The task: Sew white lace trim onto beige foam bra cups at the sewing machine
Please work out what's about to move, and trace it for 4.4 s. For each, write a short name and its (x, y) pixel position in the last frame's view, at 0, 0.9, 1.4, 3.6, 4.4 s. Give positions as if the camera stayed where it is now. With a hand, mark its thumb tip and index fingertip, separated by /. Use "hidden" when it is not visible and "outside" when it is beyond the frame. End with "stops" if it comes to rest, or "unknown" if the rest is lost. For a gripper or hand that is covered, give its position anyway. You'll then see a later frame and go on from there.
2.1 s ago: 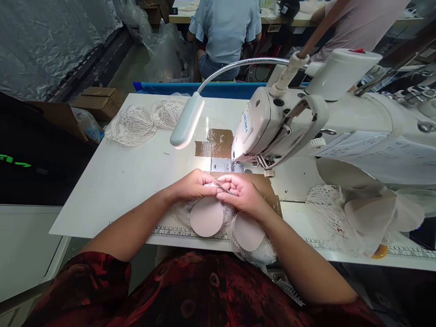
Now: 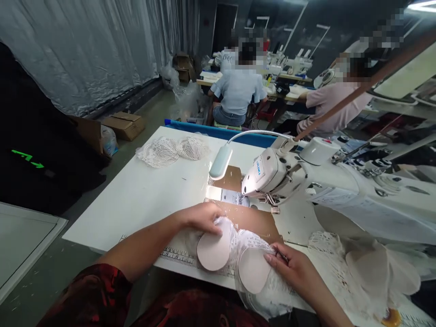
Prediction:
white lace bra with two beige cups: (235, 254) (170, 149) (174, 150) stops
metal thread snips: (279, 256) (196, 165) (272, 237) (254, 246) (253, 241)
left hand: (221, 234)/(220, 227) (171, 160)/(169, 150) (182, 177)/(181, 165) (192, 206)/(186, 201) (194, 206)/(194, 186)
right hand: (267, 251)/(272, 259) (197, 166)/(191, 161) (266, 235)/(260, 235) (259, 245)/(242, 254) (252, 242)/(234, 238)

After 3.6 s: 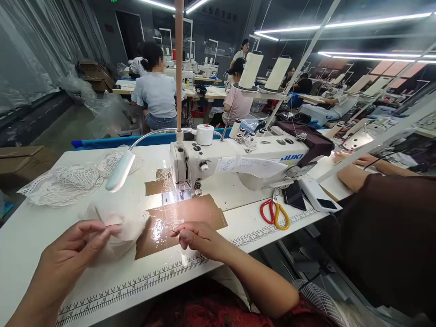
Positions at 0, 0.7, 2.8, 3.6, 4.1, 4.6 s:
metal thread snips: (177, 234) (172, 231) (234, 208) stops
beige foam cup with white lace: (117, 225) (118, 226) hidden (61, 229) stops
beige foam cup with white lace: hidden hidden (264, 238) (156, 275) (183, 269) (186, 251)
left hand: (110, 231)/(107, 229) (112, 229)/(112, 208) unknown
right hand: (181, 231)/(176, 247) (175, 232)/(166, 237) (284, 245)/(272, 228) (174, 280)/(173, 274) (177, 283)/(181, 267) (191, 242)/(190, 230)

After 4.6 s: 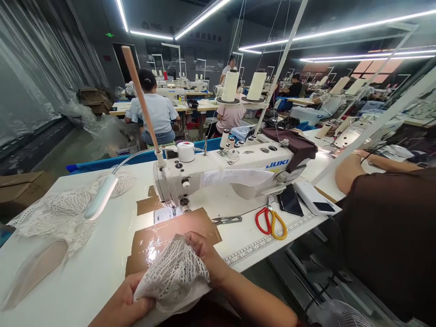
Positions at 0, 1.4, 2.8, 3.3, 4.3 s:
beige foam cup with white lace: (174, 275) (155, 285) (148, 292) (128, 225) (156, 220)
left hand: (163, 300)/(167, 291) (119, 306)/(127, 276) (158, 272)/(159, 275) (134, 225)/(129, 235) (171, 225)/(175, 220)
right hand: (176, 266)/(178, 250) (163, 280)/(169, 279) (156, 265)/(164, 271) (186, 228)/(187, 228) (186, 226)/(175, 223)

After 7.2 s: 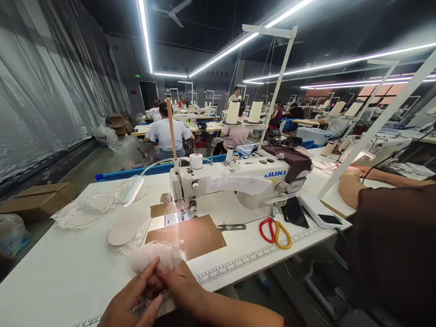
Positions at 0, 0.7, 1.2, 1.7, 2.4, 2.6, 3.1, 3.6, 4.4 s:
beige foam cup with white lace: (155, 260) (262, 233) (161, 313) (171, 259) (166, 293) (159, 292) (158, 278) (162, 269) (159, 267)
beige foam cup with white lace: (129, 231) (92, 248) (61, 262) stops
right hand: (161, 263)/(150, 279) (278, 230)/(269, 220) (173, 282)/(181, 283) (195, 249)/(195, 248) (173, 266)/(182, 262) (175, 262)/(178, 257) (181, 252)/(186, 262) (184, 244)/(188, 252) (169, 251)/(172, 257)

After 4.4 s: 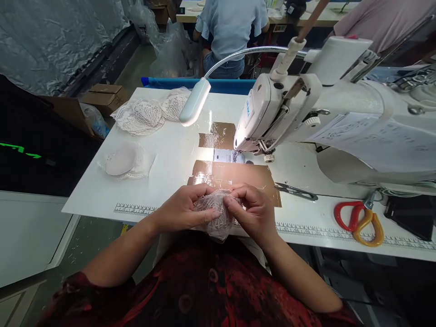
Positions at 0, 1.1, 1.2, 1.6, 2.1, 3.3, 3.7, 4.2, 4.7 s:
beige foam cup with white lace: (218, 213) (215, 200) (192, 174) (211, 159) (217, 164) (215, 158) (214, 156) (214, 197) (215, 192)
left hand: (219, 214)/(219, 205) (207, 171)/(205, 175) (181, 151)/(178, 154) (224, 168)/(222, 174) (238, 176)/(234, 179) (232, 162)/(236, 157) (221, 165)/(229, 160) (220, 172)/(227, 165) (224, 163)/(208, 158)
right hand: (226, 197)/(229, 204) (238, 188)/(238, 190) (248, 187)/(246, 188) (255, 178)/(249, 180) (243, 178)/(236, 180) (248, 174)/(234, 164) (248, 173)/(236, 165) (240, 184)/(230, 183) (240, 182)/(231, 184)

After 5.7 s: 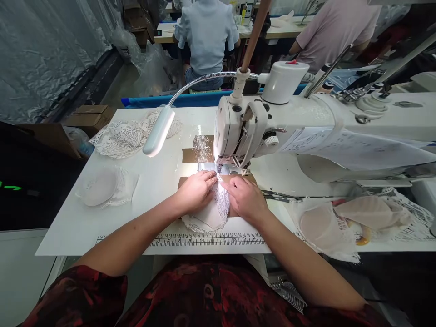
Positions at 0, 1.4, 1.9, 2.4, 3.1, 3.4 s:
beige foam cup with white lace: (208, 205) (199, 189) (196, 188) stops
left hand: (214, 189)/(218, 179) (208, 189)/(206, 193) (208, 200)/(220, 196) (207, 199)/(219, 197) (209, 198)/(222, 191) (208, 197)/(218, 187)
right hand: (230, 190)/(222, 185) (230, 196)/(219, 193) (233, 200)/(222, 201) stops

